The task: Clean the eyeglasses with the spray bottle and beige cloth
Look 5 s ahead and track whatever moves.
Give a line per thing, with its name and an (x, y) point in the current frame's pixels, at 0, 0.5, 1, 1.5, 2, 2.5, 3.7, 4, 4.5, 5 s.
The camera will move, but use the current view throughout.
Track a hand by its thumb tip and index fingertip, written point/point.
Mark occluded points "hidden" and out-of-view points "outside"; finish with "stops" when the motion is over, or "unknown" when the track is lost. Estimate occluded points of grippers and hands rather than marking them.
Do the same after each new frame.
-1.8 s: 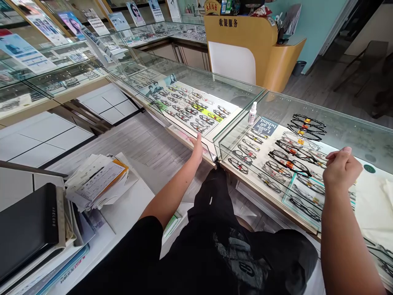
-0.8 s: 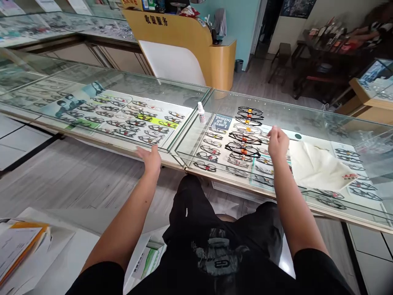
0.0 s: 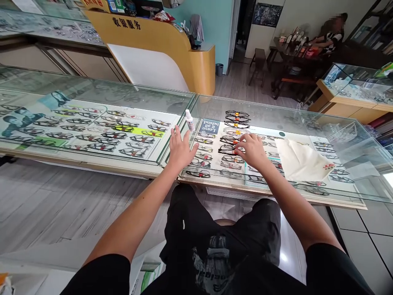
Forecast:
black-framed eyeglasses: (232, 151) (232, 151) (232, 151) (232, 151) (232, 151) (232, 151) (235, 142) (237, 137) (239, 108) (245, 101)
left hand: (199, 144)/(190, 131) (198, 143)/(188, 131) (197, 143)/(189, 132) (198, 143)/(188, 134) (199, 144)/(189, 134) (199, 143)/(189, 134) (199, 142)/(190, 133) (200, 139)/(201, 140) (243, 114)/(240, 116) (242, 111)/(239, 109)
right hand: (235, 148)/(235, 149) (237, 140)/(236, 142) (241, 124)/(240, 125) (239, 124)/(238, 126) (241, 123)/(240, 126) (239, 132)/(238, 133) (240, 138)/(239, 140) (245, 133)/(244, 135) (249, 112)/(243, 112) (247, 110)/(246, 111)

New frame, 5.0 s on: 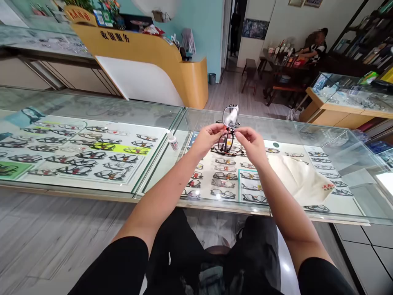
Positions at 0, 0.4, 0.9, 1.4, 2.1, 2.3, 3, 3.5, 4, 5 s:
black-framed eyeglasses: (228, 129) (234, 134) (238, 136) (244, 138) (247, 129) (253, 125) (264, 120) (263, 120) (258, 124) (232, 142)
small white spray bottle: (172, 140) (172, 140) (172, 140) (172, 140) (172, 140) (172, 140) (172, 140) (168, 135) (214, 130) (220, 141)
left hand: (230, 134)/(227, 130) (232, 137)/(230, 134) (228, 133)/(225, 130) (218, 124)/(211, 122) (235, 136)/(231, 135) (232, 133)/(227, 134) (178, 132)/(155, 118) (181, 137)/(173, 136) (203, 106)/(214, 134) (226, 128)/(221, 142)
right hand: (235, 133)/(234, 133) (236, 137)/(236, 139) (239, 140)/(240, 141) (247, 139)/(248, 142) (248, 132)/(249, 136) (253, 129)/(253, 132) (265, 123)/(265, 127) (265, 124)/(264, 126) (260, 126)/(262, 130) (234, 141)/(236, 145)

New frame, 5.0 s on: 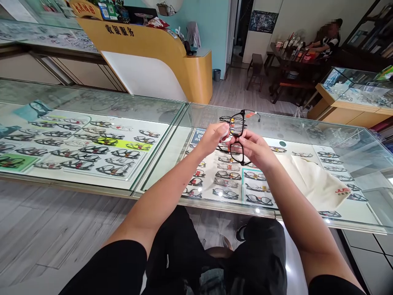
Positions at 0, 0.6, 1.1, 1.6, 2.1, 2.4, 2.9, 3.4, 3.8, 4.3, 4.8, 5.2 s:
black-framed eyeglasses: (237, 138) (250, 128) (257, 125) (261, 131) (236, 145) (230, 148) (231, 145) (249, 131) (252, 130) (256, 130) (307, 143) outside
small white spray bottle: (223, 137) (231, 140) (190, 109) (215, 123) (214, 129) (214, 130) (216, 129) (228, 139) (211, 118) (194, 117) (197, 119) (199, 121)
left hand: (231, 122)/(225, 138) (241, 136)/(228, 146) (198, 113)/(194, 113) (224, 122)/(219, 122) (235, 135)/(214, 122) (236, 138)/(217, 124) (236, 139)/(218, 122) (244, 150)/(233, 134) (221, 121)/(210, 113) (201, 121)/(200, 119) (203, 125)/(202, 121) (218, 118)/(210, 115)
right hand: (240, 137)/(242, 142) (254, 125)/(254, 133) (260, 122)/(258, 128) (266, 131)/(261, 132) (242, 144)/(232, 140) (236, 147)/(232, 147) (236, 145)/(238, 150) (255, 131)/(255, 137) (258, 130)/(258, 136) (261, 129)/(259, 133) (317, 145)/(307, 143) outside

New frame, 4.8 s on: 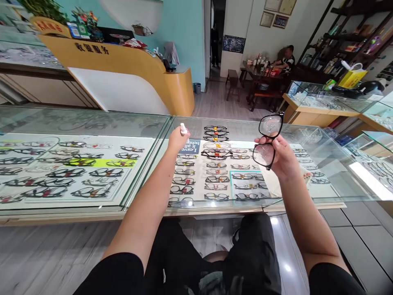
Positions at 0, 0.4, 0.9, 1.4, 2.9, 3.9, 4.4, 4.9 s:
black-framed eyeglasses: (268, 140) (332, 166) (358, 185) (352, 189) (306, 192) (299, 192) (293, 193) (290, 194)
beige cleaning cloth: (284, 179) (284, 179) (289, 175) (271, 183) (226, 189) (236, 197) (217, 189) (215, 189)
left hand: (189, 136)/(188, 132) (203, 128)/(195, 126) (275, 169)/(264, 169) (252, 174)/(244, 176) (225, 168)/(225, 169) (238, 156)/(241, 153) (201, 171)/(201, 167) (193, 178)/(196, 170)
right hand: (273, 141)/(269, 141) (341, 169)/(331, 167) (370, 189)/(355, 184) (363, 195)/(349, 190) (313, 198)/(308, 191) (305, 198)/(299, 191) (298, 198)/(293, 192) (295, 199)/(291, 194)

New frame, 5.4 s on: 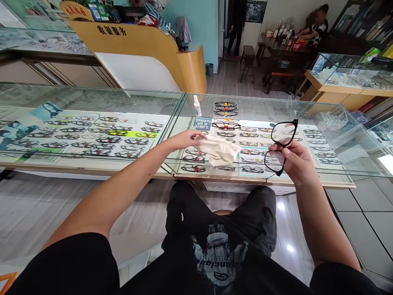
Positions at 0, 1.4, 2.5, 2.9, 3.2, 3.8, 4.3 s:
black-framed eyeglasses: (279, 147) (276, 146) (251, 135) (245, 103) (234, 106) (229, 114) (229, 115)
beige cleaning cloth: (220, 150) (219, 139) (207, 141) (216, 105) (218, 109) (221, 109) (221, 111)
left hand: (204, 146)/(206, 141) (220, 118)/(215, 122) (212, 117)/(212, 127) (228, 87)/(221, 106) (226, 96)/(223, 104) (229, 103)/(216, 107) (228, 105)/(212, 119)
right hand: (282, 149)/(282, 149) (279, 147)/(278, 148) (252, 134)/(256, 138) (246, 100)/(249, 106) (234, 104)/(237, 110) (228, 114)/(232, 118) (228, 115)/(230, 118)

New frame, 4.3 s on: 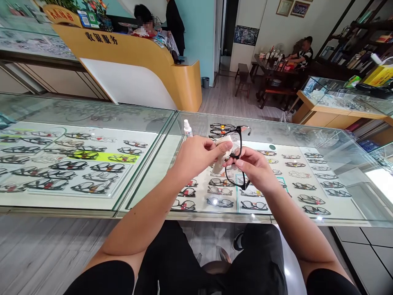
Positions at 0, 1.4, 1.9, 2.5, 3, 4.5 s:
beige cleaning cloth: (223, 151) (228, 149) (228, 156) (232, 145) (230, 148) (228, 142)
left hand: (233, 145)/(211, 160) (239, 149)/(229, 152) (239, 149)/(229, 158) (239, 147)/(228, 149) (238, 146)/(227, 148) (231, 141)/(229, 140)
right hand: (234, 163)/(236, 162) (236, 159)/(234, 161) (235, 157)/(234, 160) (233, 156)/(234, 160) (229, 160)/(228, 159) (234, 158)/(234, 162)

